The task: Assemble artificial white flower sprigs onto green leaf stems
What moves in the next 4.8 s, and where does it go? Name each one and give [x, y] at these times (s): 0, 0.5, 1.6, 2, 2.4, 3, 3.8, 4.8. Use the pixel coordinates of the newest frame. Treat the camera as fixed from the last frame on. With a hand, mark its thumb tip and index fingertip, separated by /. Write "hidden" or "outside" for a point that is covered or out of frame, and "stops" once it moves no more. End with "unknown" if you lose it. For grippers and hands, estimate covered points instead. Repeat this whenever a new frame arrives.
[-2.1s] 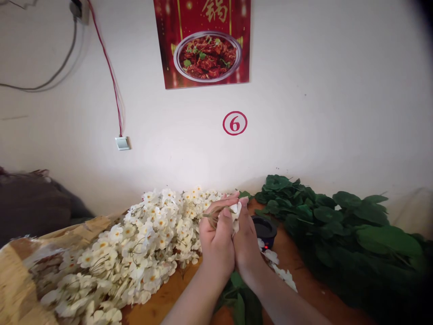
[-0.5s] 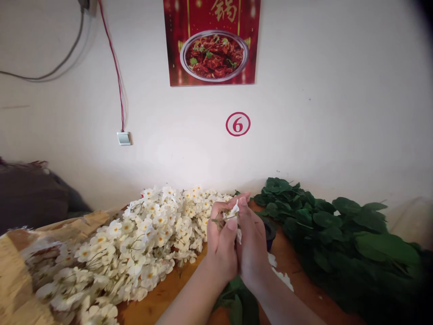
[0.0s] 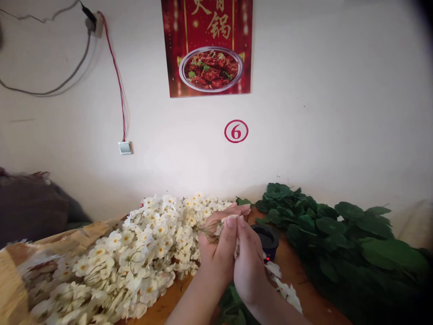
white flower sprig: [227, 225] [228, 222] [232, 229] [227, 220] [236, 232] [285, 212] [261, 225] [265, 217]
green leaf stem: [234, 308] [234, 308] [234, 308] [234, 308] [234, 308] [234, 308] outside [240, 300]
left hand: [230, 220]/[242, 221] [227, 210]/[244, 210] [231, 211]/[241, 216] [230, 208]/[244, 211] [234, 210]/[243, 196] [242, 225]/[247, 212] [258, 299]/[245, 298] [234, 268]/[238, 271]
right hand: [237, 219]/[218, 234] [234, 211]/[216, 214] [223, 216]/[214, 222] [232, 212]/[214, 210] [245, 219]/[225, 224] [298, 190]/[300, 224] [259, 215]/[264, 226] [265, 204]/[268, 217]

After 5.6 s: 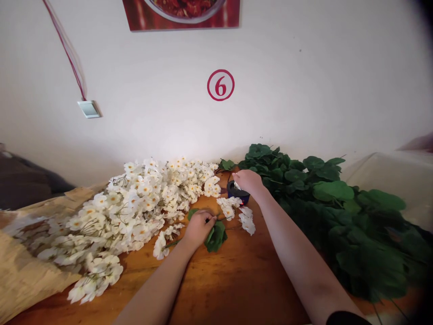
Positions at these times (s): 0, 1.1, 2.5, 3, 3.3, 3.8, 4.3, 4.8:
white flower sprig: [237, 184] [230, 209] stops
right hand: [234, 174]/[238, 182] [234, 197]/[236, 209] stops

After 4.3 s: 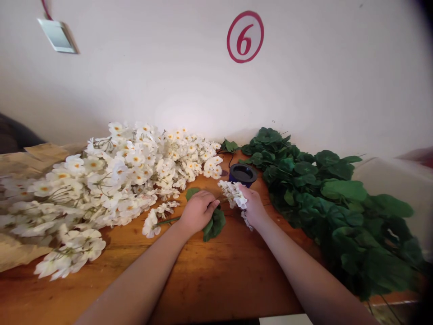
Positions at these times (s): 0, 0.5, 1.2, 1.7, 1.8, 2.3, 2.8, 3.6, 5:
left hand: [218, 201]/[213, 210] [218, 201]/[212, 210] [218, 201]/[214, 210] [218, 202]/[214, 210] [218, 202]/[214, 210] [218, 202]/[214, 211] [217, 200]/[212, 208] [211, 207]/[215, 212] [216, 196]/[210, 206]
right hand: [238, 185]/[236, 195] [239, 184]/[236, 194] [239, 185]/[237, 195] [238, 185]/[238, 197] [238, 185]/[237, 196] [236, 186]/[235, 195] [232, 192]/[232, 195] [227, 204]/[232, 209] [229, 195]/[229, 198]

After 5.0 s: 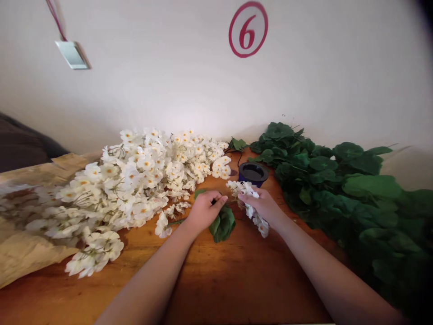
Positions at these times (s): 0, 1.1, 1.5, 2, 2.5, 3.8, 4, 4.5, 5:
white flower sprig: hidden [183, 174] [213, 160] [249, 189] [240, 200] [216, 207] [214, 206] [204, 205] [206, 208]
green leaf stem: [221, 221] [220, 237] stops
left hand: [226, 197]/[221, 206] [171, 167]/[173, 174] [202, 177]/[201, 180] [240, 205]/[240, 212] [242, 208]/[240, 215] [207, 183]/[198, 200] [205, 182]/[197, 199] [195, 178]/[187, 195] [183, 182]/[181, 193]
right hand: [239, 195]/[240, 198] [261, 184]/[259, 185] [259, 192]/[255, 190] [252, 195]/[248, 194] [242, 199]/[241, 201] [220, 183]/[216, 177] [227, 185]/[214, 182] [213, 195]/[217, 202] [217, 195]/[220, 200]

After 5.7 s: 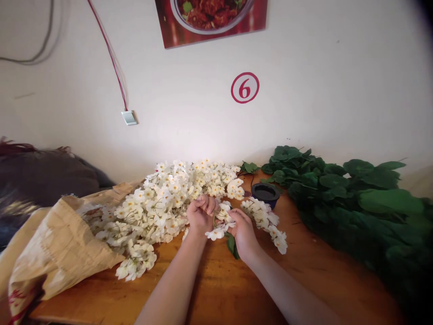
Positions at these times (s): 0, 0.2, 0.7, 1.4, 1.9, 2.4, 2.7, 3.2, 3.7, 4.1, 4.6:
white flower sprig: [221, 221] [222, 221] [223, 222] [227, 227] [226, 228] [227, 230] [227, 233] [230, 237] [232, 240] [232, 241] [230, 243]
left hand: [205, 201]/[203, 210] [206, 202]/[202, 212] [206, 204]/[204, 213] [211, 206]/[210, 217] [214, 206]/[217, 216] [215, 206]/[223, 212] [217, 207]/[227, 214] [223, 211]/[232, 219] [232, 217]/[241, 221] [235, 218]/[245, 222] [236, 219]/[243, 229]
right hand: [228, 211]/[231, 215] [228, 210]/[232, 215] [230, 210]/[233, 215] [231, 211]/[234, 217] [230, 212]/[234, 218] [230, 212]/[234, 218] [229, 212]/[234, 219] [231, 211]/[236, 218] [232, 209]/[235, 218] [231, 212]/[236, 221] [232, 213]/[239, 222]

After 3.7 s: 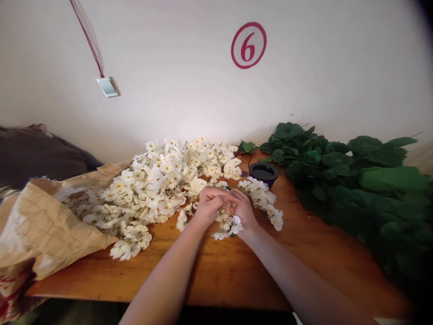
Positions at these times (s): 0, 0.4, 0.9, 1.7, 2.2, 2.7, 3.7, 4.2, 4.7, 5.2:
left hand: [229, 198]/[238, 203] [232, 199]/[243, 203] [233, 201]/[240, 211] [229, 203]/[226, 216] [229, 201]/[224, 214] [226, 202]/[222, 212] [226, 203]/[223, 213] [228, 201]/[231, 214] [231, 203]/[237, 213] [226, 200]/[238, 200]

